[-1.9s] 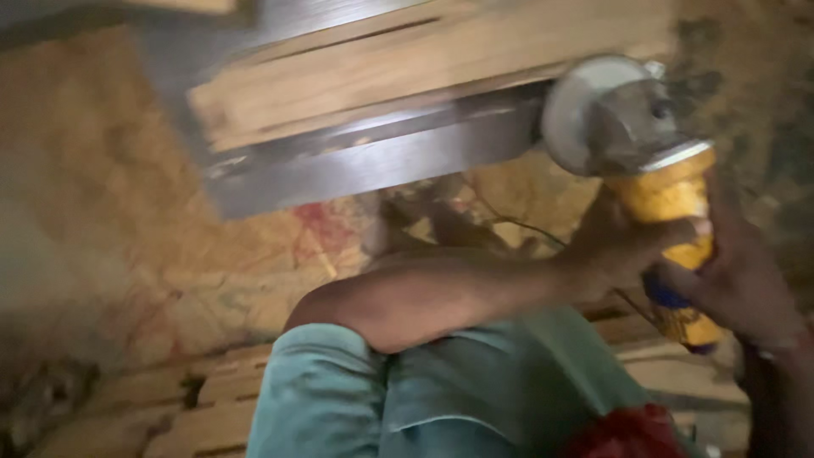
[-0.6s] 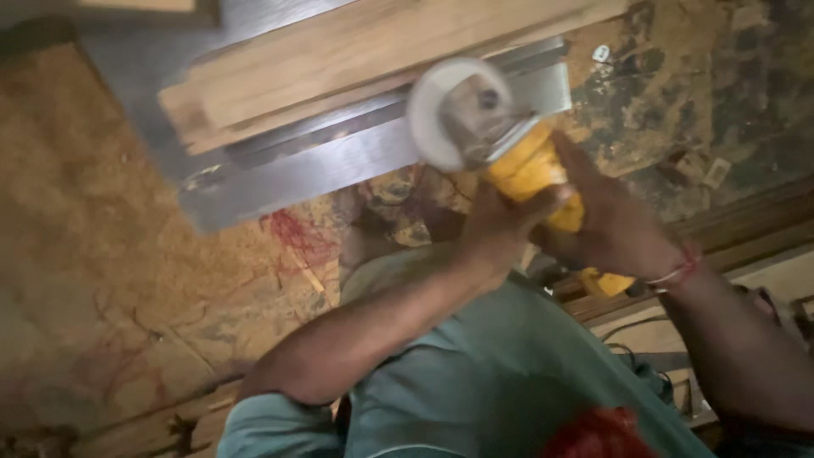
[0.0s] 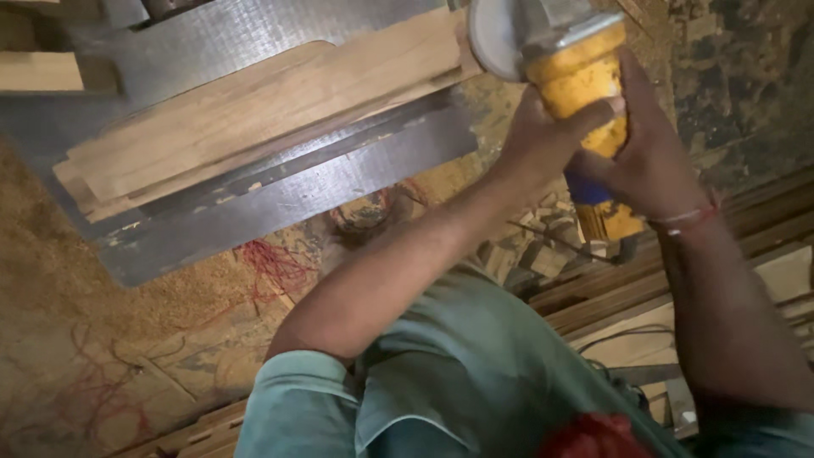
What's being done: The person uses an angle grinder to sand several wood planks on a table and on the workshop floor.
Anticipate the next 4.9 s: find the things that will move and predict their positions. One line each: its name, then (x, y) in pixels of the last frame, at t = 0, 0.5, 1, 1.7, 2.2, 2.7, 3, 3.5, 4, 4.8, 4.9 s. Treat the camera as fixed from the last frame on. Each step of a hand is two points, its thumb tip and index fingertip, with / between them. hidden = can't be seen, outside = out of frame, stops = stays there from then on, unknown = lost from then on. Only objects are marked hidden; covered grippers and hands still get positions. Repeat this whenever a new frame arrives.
yellow angle grinder: (576, 79) (558, 135) (507, 232) (125, 243) (156, 284) (181, 310) (187, 304) (177, 305) (168, 281) (328, 224) (358, 215)
left hand: (615, 108)/(597, 76) (595, 166)/(569, 127) (530, 283)/(512, 221) (164, 265)/(172, 221) (194, 292)/(199, 240) (226, 320)/(225, 282) (220, 321)/(216, 273) (215, 311)/(212, 270) (213, 289)/(216, 253) (373, 253)/(363, 213) (400, 249)/(387, 204)
right hand: (566, 158)/(614, 43) (561, 202)/(593, 100) (509, 304)/(514, 217) (183, 324)/(140, 202) (193, 351)/(122, 256) (227, 362)/(162, 297) (231, 352)/(166, 291) (227, 340)/(173, 286) (222, 324)/(163, 255) (362, 276)/(347, 198) (386, 268)/(374, 192)

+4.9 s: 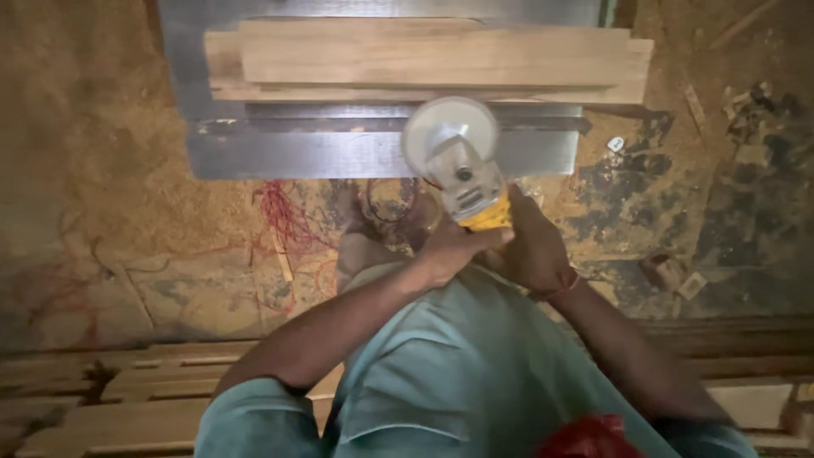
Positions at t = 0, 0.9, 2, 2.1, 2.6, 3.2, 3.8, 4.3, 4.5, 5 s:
yellow angle grinder: (477, 197) (581, 207) (463, 203) (494, 204) (648, 216) (707, 273) (700, 288) (587, 205) (496, 180) (410, 174)
wood plank with tenon ends: (430, 60) (430, 60) (430, 60) (430, 60) (430, 60) (460, 85) (476, 56) stops
left hand: (508, 233)/(501, 198) (589, 252)/(575, 218) (492, 242)/(492, 206) (521, 244)/(519, 205) (639, 259)/(619, 233) (494, 122)/(469, 45) (495, 76)/(497, 7) (522, 234)/(513, 217) (516, 212)/(518, 198) (439, 199)/(430, 174)
right hand: (478, 249)/(502, 182) (555, 258)/(594, 205) (471, 243)/(486, 194) (498, 251)/(519, 197) (603, 256)/(645, 220) (662, 285)/(706, 272) (650, 295)/(698, 284) (562, 256)/(605, 190) (492, 244)/(510, 152) (429, 237)/(438, 140)

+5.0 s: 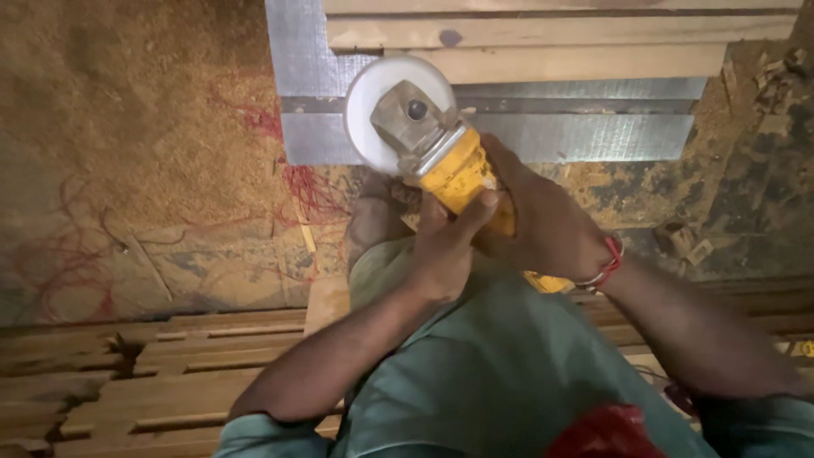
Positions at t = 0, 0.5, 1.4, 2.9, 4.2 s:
yellow angle grinder: (454, 168) (515, 166) (739, 173) (509, 175) (671, 175)
left hand: (489, 197)/(474, 164) (545, 193)/(525, 158) (775, 204)/(755, 177) (541, 201)/(534, 175) (704, 205)/(673, 169)
right hand: (477, 238)/(488, 129) (524, 230)/(543, 129) (707, 225)/(763, 152) (518, 218)/(537, 139) (661, 225)/(700, 154)

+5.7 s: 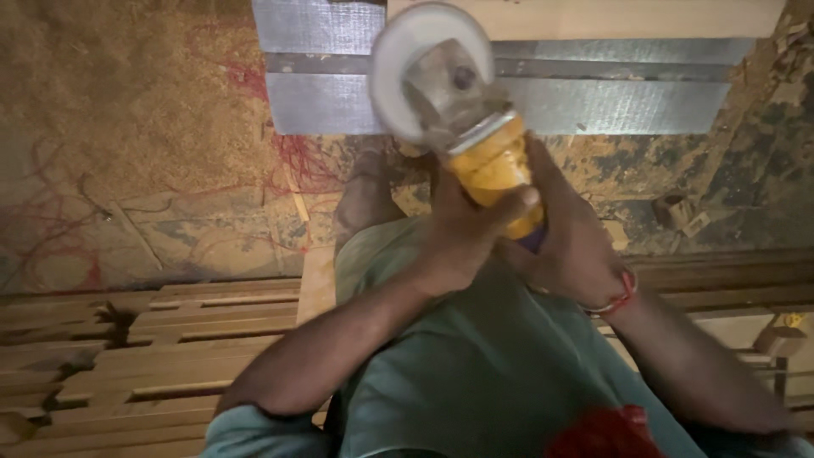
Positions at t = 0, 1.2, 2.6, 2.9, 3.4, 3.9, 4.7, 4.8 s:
yellow angle grinder: (485, 153) (474, 158) outside (756, 170) (516, 183) (431, 184) (505, 168) (524, 173)
left hand: (527, 195)/(508, 144) (526, 197)/(513, 159) outside/(807, 150) (792, 218)/(753, 166) (564, 215)/(548, 184) (480, 218)/(467, 191) (548, 211)/(542, 193) (568, 214)/(560, 196)
right hand: (498, 246)/(538, 138) (503, 247)/(533, 140) (770, 220)/outside (713, 240)/(805, 158) (536, 261)/(567, 160) (476, 253)/(478, 148) (532, 241)/(556, 148) (548, 246)/(572, 154)

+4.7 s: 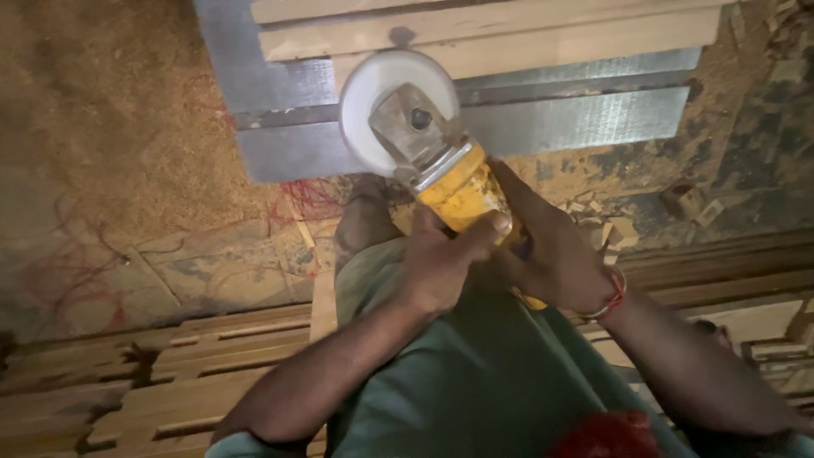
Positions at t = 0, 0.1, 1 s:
yellow angle grinder: (455, 181) (476, 183) (738, 158)
left hand: (499, 219)/(493, 202) (520, 220)/(512, 202) (783, 205)/(739, 160)
right hand: (491, 248)/(502, 157) (508, 252)/(520, 160) (715, 231)/(780, 153)

